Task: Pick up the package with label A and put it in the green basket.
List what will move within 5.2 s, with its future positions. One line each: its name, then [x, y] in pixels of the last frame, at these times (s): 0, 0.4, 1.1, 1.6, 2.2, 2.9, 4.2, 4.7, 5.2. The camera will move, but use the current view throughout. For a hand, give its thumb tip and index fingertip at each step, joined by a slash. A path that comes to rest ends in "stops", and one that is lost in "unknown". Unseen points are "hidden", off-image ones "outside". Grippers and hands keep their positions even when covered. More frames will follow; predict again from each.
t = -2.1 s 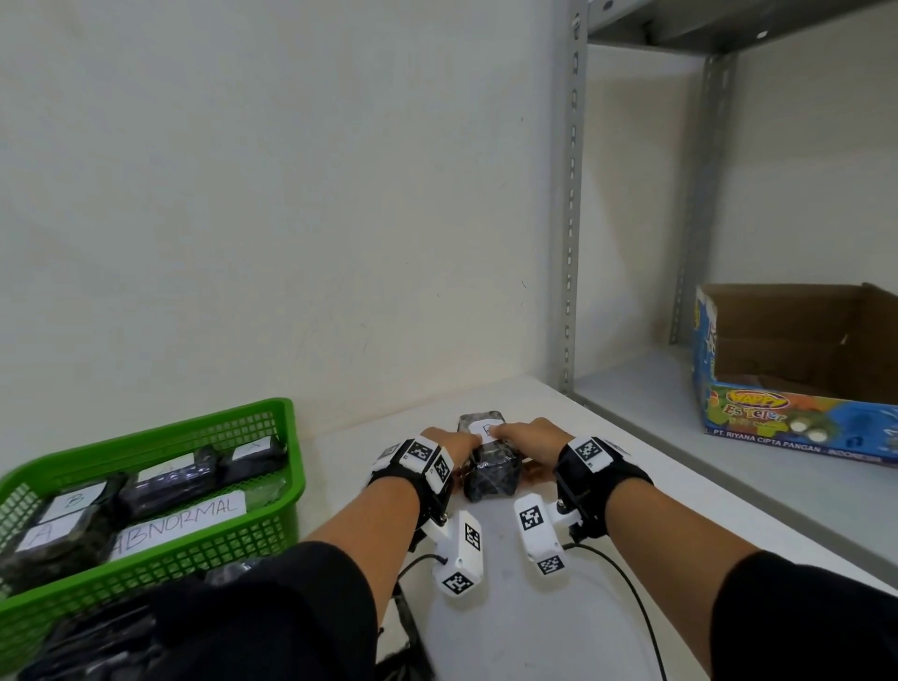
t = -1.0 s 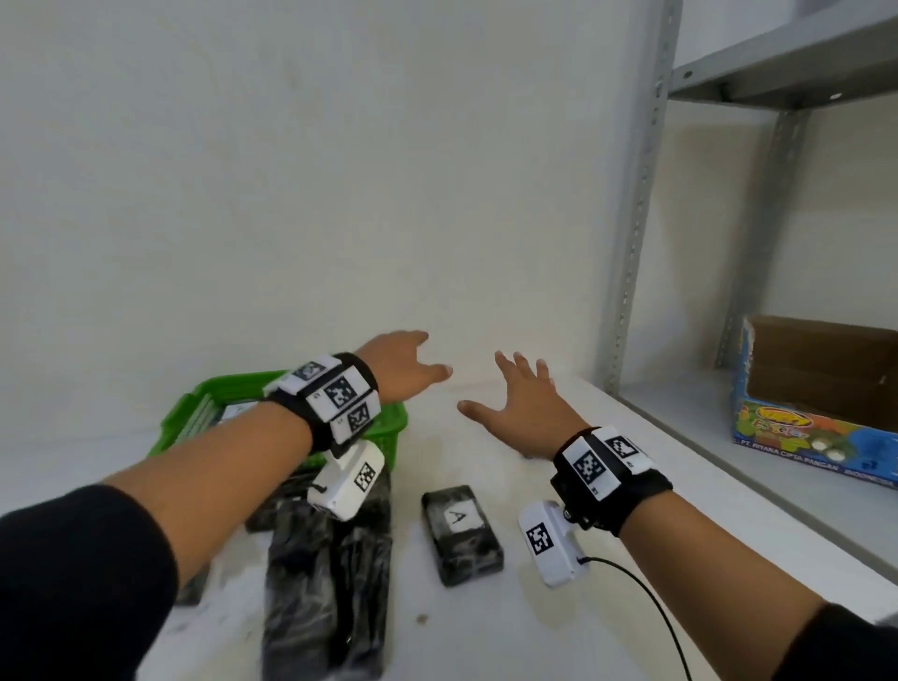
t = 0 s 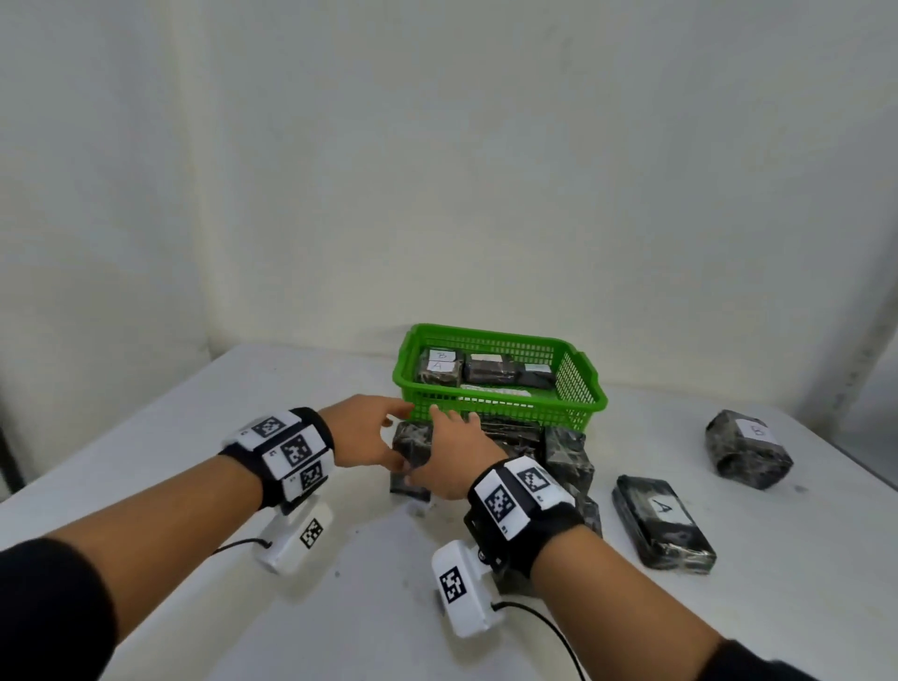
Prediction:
small black wrapped package labeled A: [414, 441] [412, 411] [438, 367] [453, 384] [455, 389] [466, 399] [453, 382] [462, 392] [470, 400]
left hand: [408, 470]/[417, 409] [406, 425]/[413, 400] [433, 363]/[432, 357] [445, 376]/[448, 371] [445, 384]/[442, 373] [449, 391]/[445, 367] [436, 384]/[445, 377] [439, 384]/[448, 378] [445, 395]/[448, 380]
right hand: [404, 474]/[437, 409] [423, 434]/[426, 400] [439, 369]/[450, 361] [454, 378]/[458, 371] [454, 399]/[454, 383] [461, 375]/[461, 384] [465, 387]/[467, 372] [464, 393]/[469, 375] [463, 396]/[470, 379]

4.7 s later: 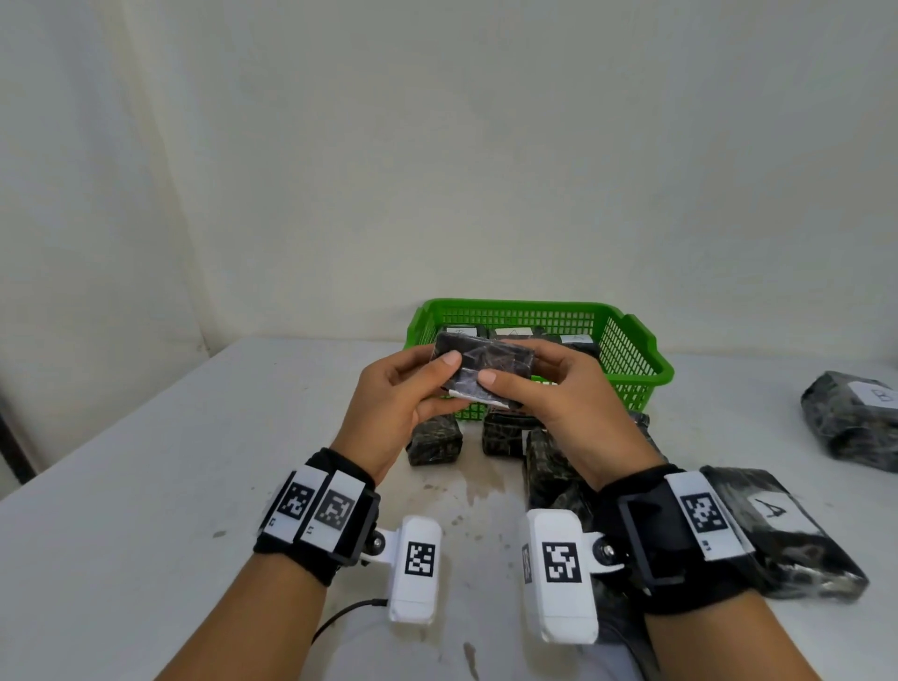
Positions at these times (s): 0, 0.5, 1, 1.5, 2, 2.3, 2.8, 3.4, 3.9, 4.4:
small black wrapped package labeled A: [483, 369] [494, 380] [491, 360] [493, 372] [491, 374] [502, 382] [496, 386] [492, 378] [492, 377] [486, 373]
left hand: [450, 361]/[463, 354] [459, 375]/[464, 356] [465, 383]/[458, 332] [473, 382]/[466, 347] [469, 384]/[464, 345] [482, 412]/[477, 354] [480, 421]/[476, 355] [481, 416]/[482, 347] [480, 414]/[479, 348] [474, 413]/[475, 346]
right hand: [484, 370]/[491, 347] [483, 374]/[493, 353] [501, 347]/[490, 346] [490, 361]/[501, 347] [490, 384]/[501, 353] [501, 358]/[512, 352] [502, 346]/[489, 359] [487, 379]/[496, 347] [508, 376]/[497, 364] [516, 376]/[509, 367]

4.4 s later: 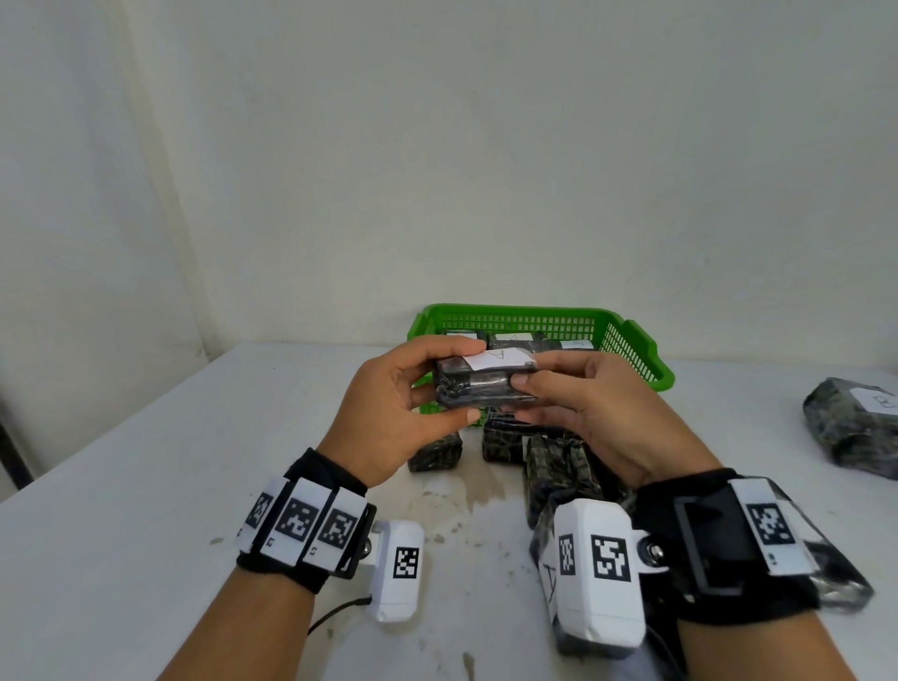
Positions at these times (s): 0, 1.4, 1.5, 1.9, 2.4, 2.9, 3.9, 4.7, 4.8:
small black wrapped package labeled A: [485, 379] [490, 370] [490, 369] [488, 372] [487, 368] [484, 364] [476, 348] [479, 375] [472, 372]
left hand: [474, 419]/[475, 352] [468, 406]/[468, 341] [469, 406]/[468, 342] [469, 407]/[466, 344] [465, 406]/[465, 345] [469, 403]/[463, 339] [470, 393]/[443, 328] [481, 410]/[464, 344] [474, 407]/[458, 339]
right hand: [516, 382]/[509, 373] [474, 376]/[483, 356] [474, 379]/[483, 358] [493, 358]/[494, 347] [465, 381]/[486, 348] [491, 353]/[499, 336] [489, 341]/[463, 355] [470, 373]/[460, 368] [474, 368]/[457, 371]

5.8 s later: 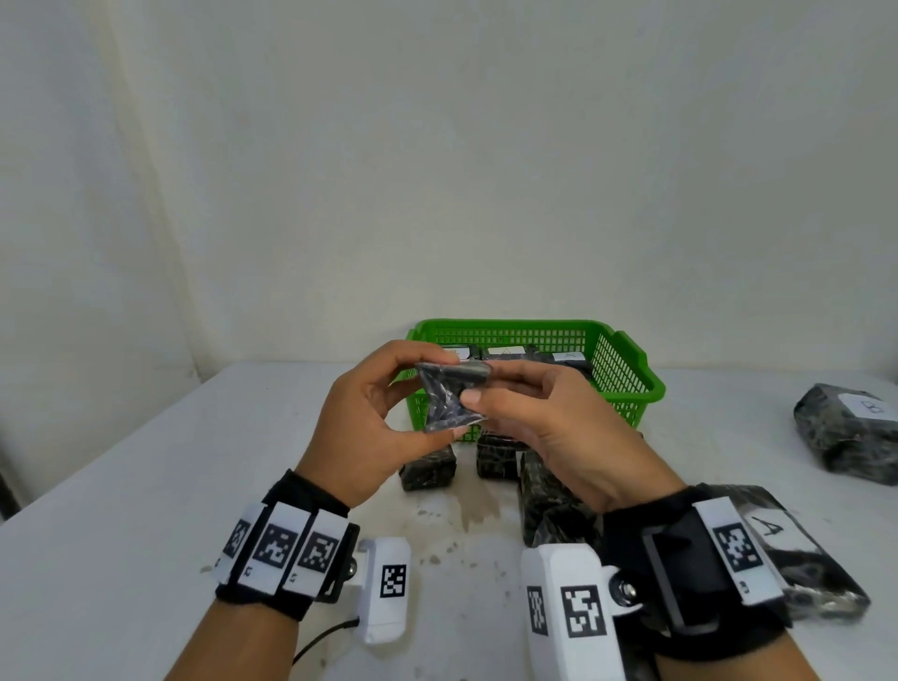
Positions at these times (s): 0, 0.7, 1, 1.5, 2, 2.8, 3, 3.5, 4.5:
small black wrapped package labeled A: [453, 393] [465, 400] [464, 380] [466, 391] [471, 389] [478, 405] [468, 398] [469, 397] [468, 377]
left hand: [463, 428]/[447, 362] [473, 435]/[456, 358] [470, 422]/[445, 336] [479, 448]/[453, 335] [473, 426]/[453, 351] [474, 434]/[467, 368] [467, 430]/[459, 361] [470, 425]/[468, 359] [467, 405]/[452, 341]
right hand: [464, 403]/[465, 379] [476, 365]/[462, 378] [465, 412]/[478, 346] [475, 378]/[473, 359] [479, 365]/[470, 369] [479, 392]/[456, 383] [478, 403]/[456, 379] [471, 400]/[466, 372] [490, 361]/[477, 355]

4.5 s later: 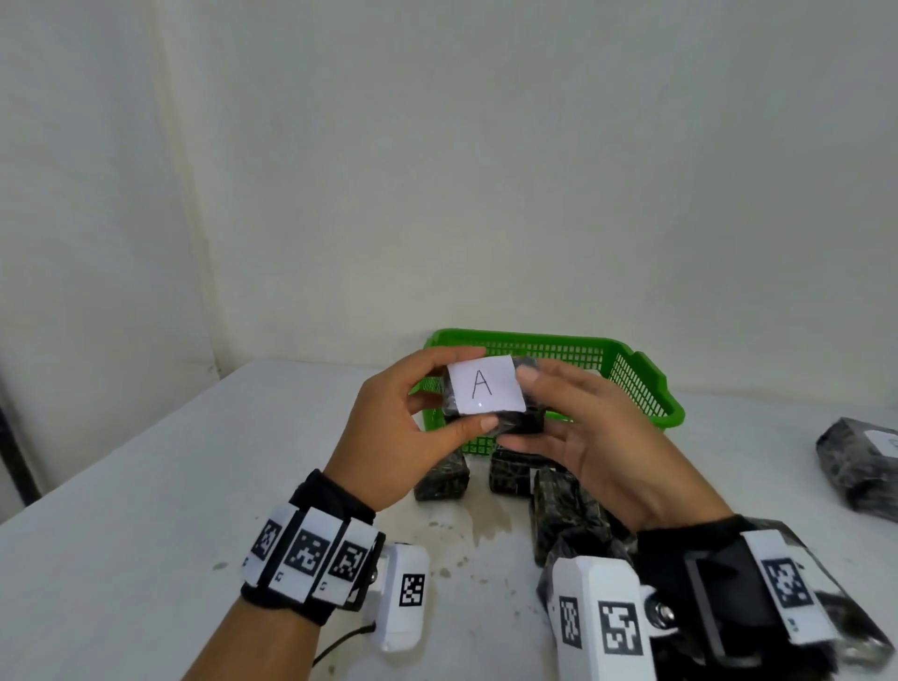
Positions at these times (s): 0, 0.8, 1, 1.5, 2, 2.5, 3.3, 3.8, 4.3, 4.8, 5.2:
small black wrapped package labeled A: [491, 393] [531, 364] [527, 368] [522, 388] [516, 390] [515, 391] [524, 376] stops
larger black wrapped package labeled A: [575, 553] [575, 553] [575, 553] [575, 553] [575, 553] [575, 553] [575, 553] [575, 553] [617, 627] [624, 606] [573, 434]
left hand: [489, 421]/[477, 356] [447, 355]/[430, 356] [430, 352]/[428, 362] [436, 348]/[429, 351] [434, 355]/[429, 355] [432, 358]/[425, 359] [463, 322]/[452, 308] [560, 458]/[576, 389] [540, 601]/[610, 505] [586, 586]/[594, 503] [547, 422]/[534, 372]
right hand: [515, 378]/[501, 371] [532, 354]/[547, 358] [529, 360]/[545, 362] [532, 376]/[540, 384] [522, 378]/[530, 384] [527, 376]/[536, 383] [524, 342]/[539, 307] [572, 456]/[579, 380] [582, 621]/[626, 532] [616, 625]/[634, 562] [581, 428]/[586, 384]

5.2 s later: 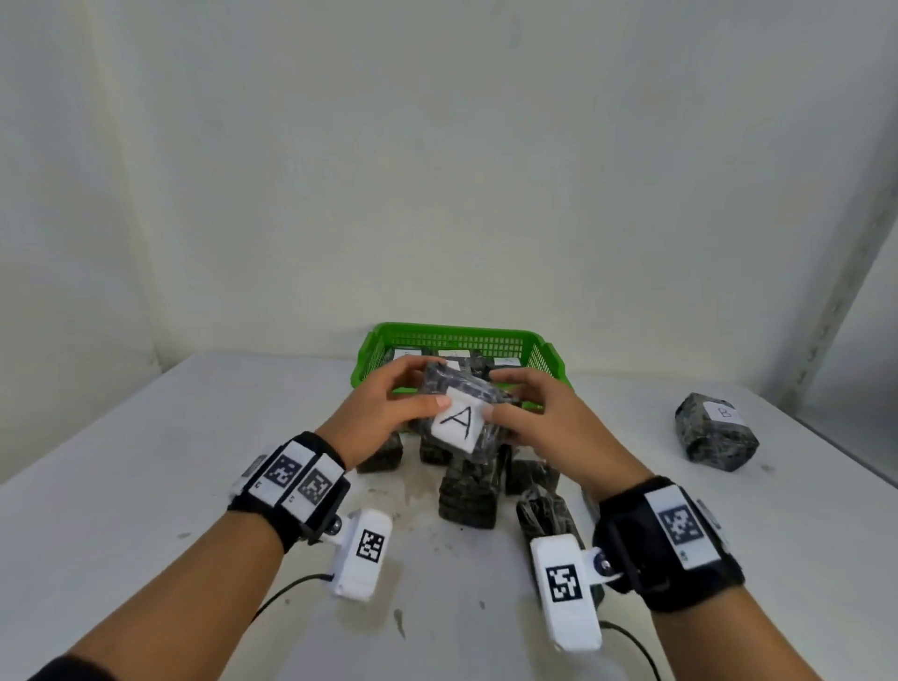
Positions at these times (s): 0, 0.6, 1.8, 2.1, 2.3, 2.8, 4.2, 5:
larger black wrapped package labeled A: [464, 411] [448, 394] [451, 390] [448, 388] [452, 396] [461, 393] [449, 395] [449, 400]
left hand: [452, 404]/[447, 365] [435, 390]/[434, 369] [436, 397]/[430, 371] [433, 402]/[426, 371] [429, 413]/[421, 372] [440, 433]/[433, 371] [436, 433]/[430, 375] [442, 427]/[433, 360]
right hand: [478, 407]/[486, 374] [444, 380]/[458, 368] [444, 403]/[460, 373] [447, 396]/[462, 367] [448, 393]/[460, 368] [462, 400]/[459, 390] [464, 405]/[462, 384] [461, 408]/[472, 372]

